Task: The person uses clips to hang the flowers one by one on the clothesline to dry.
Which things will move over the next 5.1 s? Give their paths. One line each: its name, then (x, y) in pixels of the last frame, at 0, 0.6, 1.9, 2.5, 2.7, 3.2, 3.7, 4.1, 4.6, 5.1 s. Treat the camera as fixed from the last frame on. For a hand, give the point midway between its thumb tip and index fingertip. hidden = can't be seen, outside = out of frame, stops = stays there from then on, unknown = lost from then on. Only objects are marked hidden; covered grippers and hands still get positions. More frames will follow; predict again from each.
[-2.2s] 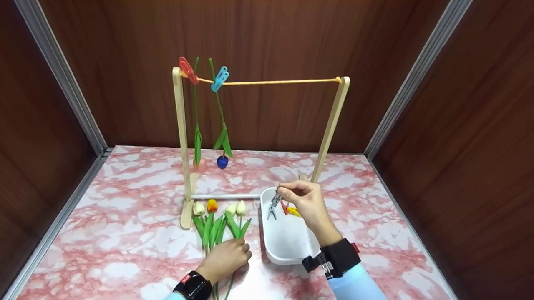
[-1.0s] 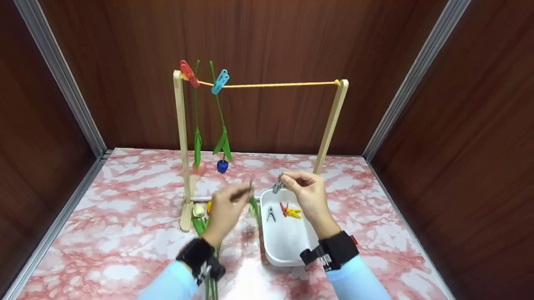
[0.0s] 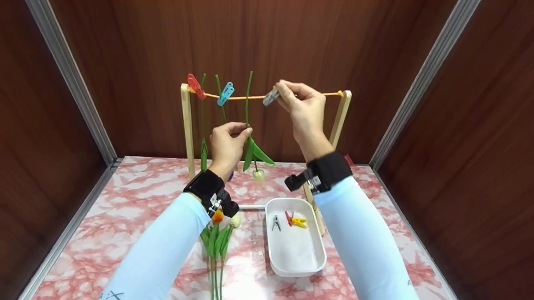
gray clothespin: (271, 97) (253, 91) (244, 99) stops
left hand: (254, 125) (255, 125) (248, 126) (248, 125) (248, 124) (245, 125) (237, 127) (231, 130) (232, 135) (228, 162)
right hand: (281, 81) (262, 76) (250, 84) (250, 87) (248, 88) (249, 86) (251, 88) (264, 88) (289, 120) (295, 165)

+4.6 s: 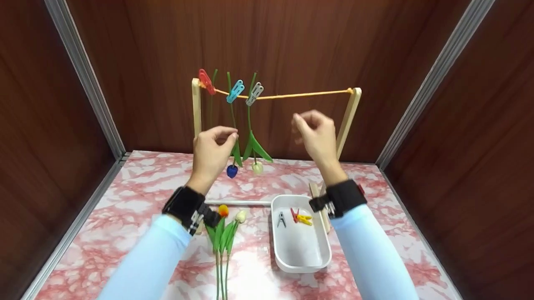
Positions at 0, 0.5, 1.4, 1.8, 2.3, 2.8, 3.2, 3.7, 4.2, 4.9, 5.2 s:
gray clothespin: (281, 219) (281, 219) (281, 219) (281, 219) (278, 218) (290, 206) (275, 196) (262, 211) (266, 211) (264, 212) (268, 207)
left hand: (241, 131) (237, 157) (237, 222) (241, 233) (244, 239) (247, 233) (253, 215) (266, 210) (269, 214) (267, 215) (259, 211)
right hand: (298, 117) (303, 162) (299, 218) (288, 217) (287, 221) (290, 206) (279, 193) (267, 205) (267, 204) (266, 207) (275, 197)

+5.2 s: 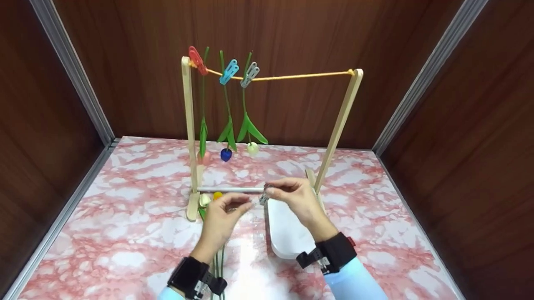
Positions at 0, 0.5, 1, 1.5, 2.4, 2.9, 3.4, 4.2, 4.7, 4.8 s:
white tulip: (223, 254) (223, 254) (223, 254) (223, 254) (255, 244) (273, 242) (275, 197) (282, 149) (290, 125) (289, 120)
gray clothespin: (264, 195) (273, 192) (277, 193) (278, 198) (280, 203) (282, 200) (293, 189) (301, 174) (306, 155) (306, 140)
left hand: (255, 199) (240, 206) (235, 224) (235, 246) (249, 252) (257, 244) (260, 194) (275, 149) (283, 125) (283, 121)
right hand: (271, 184) (279, 179) (282, 179) (283, 185) (285, 191) (288, 188) (300, 176) (309, 162) (314, 141) (313, 128)

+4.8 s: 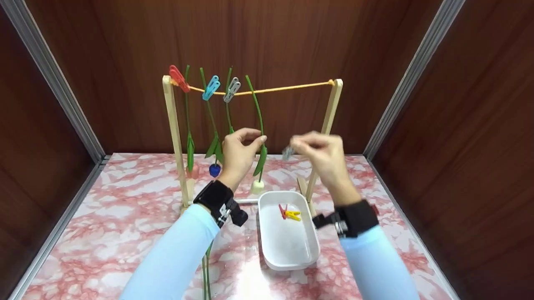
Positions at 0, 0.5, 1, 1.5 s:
white tulip: (263, 136) (262, 123) (260, 122) hidden
gray clothespin: (289, 152) (267, 83) (258, 85) hidden
right hand: (296, 139) (273, 68) (262, 68) unknown

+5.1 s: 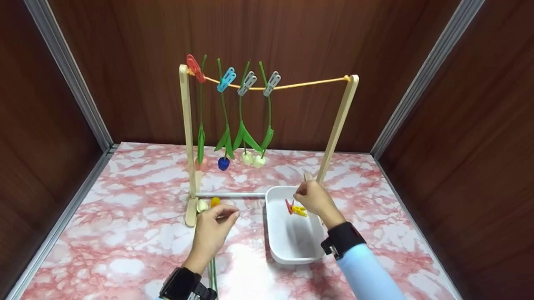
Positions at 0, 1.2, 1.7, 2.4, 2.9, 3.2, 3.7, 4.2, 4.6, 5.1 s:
yellow clothespin: (299, 211) (293, 216) (289, 209) (284, 198) (273, 209) (270, 215) (265, 218) (270, 224) (271, 222) (280, 226)
left hand: (244, 209) (247, 223) (250, 227) (259, 223) (270, 218) (271, 215) (269, 218) (274, 225) (274, 226) (250, 230)
right hand: (300, 194) (301, 208) (301, 214) (291, 191) (283, 210) (278, 218) (270, 228) (271, 222) (271, 219) (282, 216)

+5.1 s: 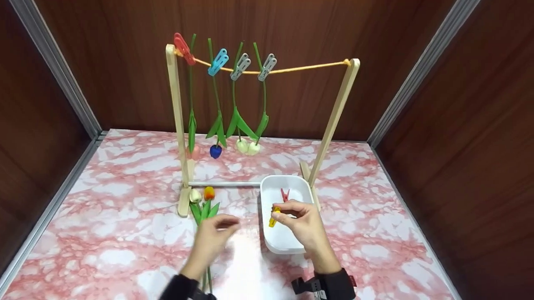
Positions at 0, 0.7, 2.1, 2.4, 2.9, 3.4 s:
orange tulip: (208, 212) (204, 233) (241, 200) (261, 145) (293, 103) (292, 96)
yellow clothespin: (275, 217) (275, 215) (284, 194) (299, 146) (313, 73) (295, 62)
left hand: (244, 220) (216, 229) (248, 194) (269, 146) (295, 107) (291, 102)
right hand: (277, 207) (280, 202) (291, 182) (307, 134) (322, 53) (303, 42)

